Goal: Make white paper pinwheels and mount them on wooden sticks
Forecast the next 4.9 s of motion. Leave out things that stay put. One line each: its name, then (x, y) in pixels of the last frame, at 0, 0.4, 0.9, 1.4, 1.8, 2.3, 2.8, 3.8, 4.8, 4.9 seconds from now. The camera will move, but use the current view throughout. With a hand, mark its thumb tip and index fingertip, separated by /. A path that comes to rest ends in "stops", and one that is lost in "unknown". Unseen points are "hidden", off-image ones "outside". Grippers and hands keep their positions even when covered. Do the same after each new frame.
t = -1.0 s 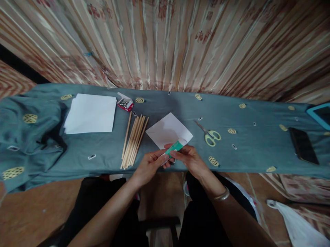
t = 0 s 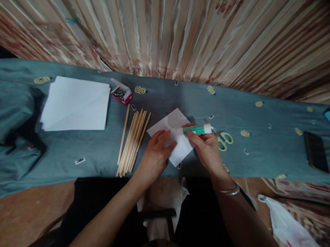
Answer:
green and white glue tube: (195, 130) (186, 132) (183, 133) (182, 135) (184, 136) (186, 136) (187, 134) (183, 135) (193, 131) (203, 125)
right hand: (187, 132)/(187, 128) (178, 136)/(180, 127) (176, 136)/(176, 128) (176, 139)/(174, 131) (177, 140)/(176, 132) (178, 140)/(178, 132) (179, 138)/(179, 130) (176, 138)/(175, 130) (184, 133)/(185, 126) (194, 127)/(193, 123)

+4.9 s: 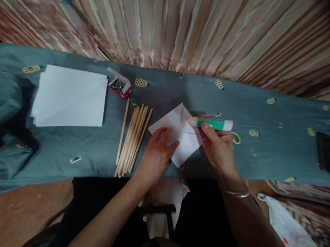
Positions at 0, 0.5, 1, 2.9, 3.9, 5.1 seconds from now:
green and white glue tube: (211, 123) (194, 135) (183, 144) (100, 134) stops
white paper pinwheel square: (178, 133) (178, 135) (178, 135) (178, 135) (180, 141) (179, 142)
translucent glue cap: hidden (160, 143) (163, 149) (83, 148) stops
left hand: (165, 148)/(177, 142) (168, 145)/(165, 122) (164, 153)/(167, 128) (98, 144)/(95, 135) (180, 173)/(186, 160) (178, 169)/(185, 158)
right hand: (200, 125)/(199, 121) (199, 132)/(187, 133) (181, 147)/(179, 142) (190, 160)/(184, 145) (196, 163)/(186, 162) (188, 157)/(184, 151)

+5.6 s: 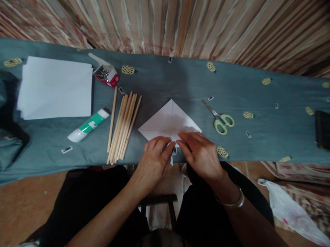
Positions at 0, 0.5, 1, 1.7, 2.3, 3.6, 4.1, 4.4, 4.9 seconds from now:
left hand: (171, 153)/(176, 143) (171, 153)/(176, 142) (171, 154)/(176, 143) (170, 153)/(176, 143) (173, 156)/(175, 142) (149, 145)/(151, 124) (143, 132)/(148, 114) (146, 132)/(155, 119) (151, 137)/(164, 133)
right hand: (178, 142)/(177, 137) (178, 141)/(172, 135) (177, 141)/(170, 134) (191, 128)/(183, 114) (183, 114)/(185, 100) (198, 130)/(202, 117) (191, 130)/(192, 115) (204, 135)/(203, 124) (175, 161)/(171, 154)

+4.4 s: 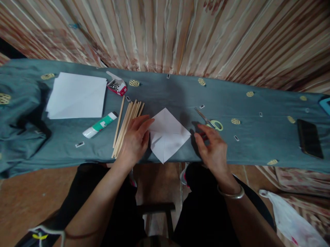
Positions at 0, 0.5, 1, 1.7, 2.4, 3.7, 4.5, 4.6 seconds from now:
left hand: (147, 132)/(155, 121) (150, 136)/(161, 133) (156, 140)/(165, 137) (160, 142)/(167, 137) (163, 142)/(168, 137) (163, 143)/(166, 138) (164, 146)/(167, 142) (164, 146)/(167, 143)
right hand: (195, 135)/(195, 127) (170, 158)/(167, 151) (174, 146)/(169, 143) (173, 144)/(170, 141) (173, 143)/(170, 141) (173, 141)/(165, 136) stops

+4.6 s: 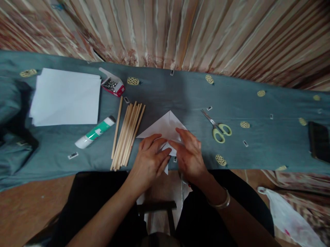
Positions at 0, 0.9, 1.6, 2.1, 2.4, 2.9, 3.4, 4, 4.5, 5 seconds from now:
white paper pinwheel square: (169, 137) (173, 138) (171, 143) (173, 140) (173, 139) (172, 138) (171, 137) stops
left hand: (168, 155)/(171, 151) (162, 154)/(163, 139) (156, 144)/(155, 125) (170, 158)/(177, 154) (171, 157)/(177, 154) (172, 158)/(176, 154) (170, 157)/(174, 154) (169, 156)/(174, 151) (169, 155)/(174, 151) (171, 155)/(176, 152)
right hand: (177, 149)/(168, 143) (193, 127)/(193, 118) (194, 161)/(186, 143) (188, 161)/(181, 153) (187, 158)/(182, 155) (181, 146)/(178, 141) (179, 145)/(174, 142) (181, 146)/(174, 146) (180, 147)/(171, 146) (179, 147)/(171, 146)

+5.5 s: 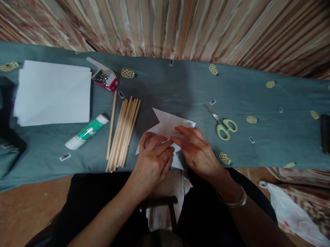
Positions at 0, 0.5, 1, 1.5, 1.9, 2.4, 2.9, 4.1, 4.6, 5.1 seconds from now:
white paper pinwheel square: (170, 135) (169, 133) (168, 136) (168, 140) (163, 144) (176, 137) (176, 140) (176, 137) stops
left hand: (173, 155)/(178, 151) (172, 154)/(177, 152) (162, 142)/(167, 138) (159, 134)/(162, 125) (153, 134)/(155, 122) (152, 140)/(157, 128) (171, 150)/(174, 143) (172, 148)/(176, 145) (174, 152)/(179, 146) (174, 152)/(181, 147)
right hand: (181, 144)/(170, 140) (176, 145)/(168, 140) (173, 144)/(163, 140) (183, 125)/(177, 113) (176, 132)/(173, 119) (196, 147)/(195, 130) (185, 170)/(180, 152) (185, 147)/(181, 140) stops

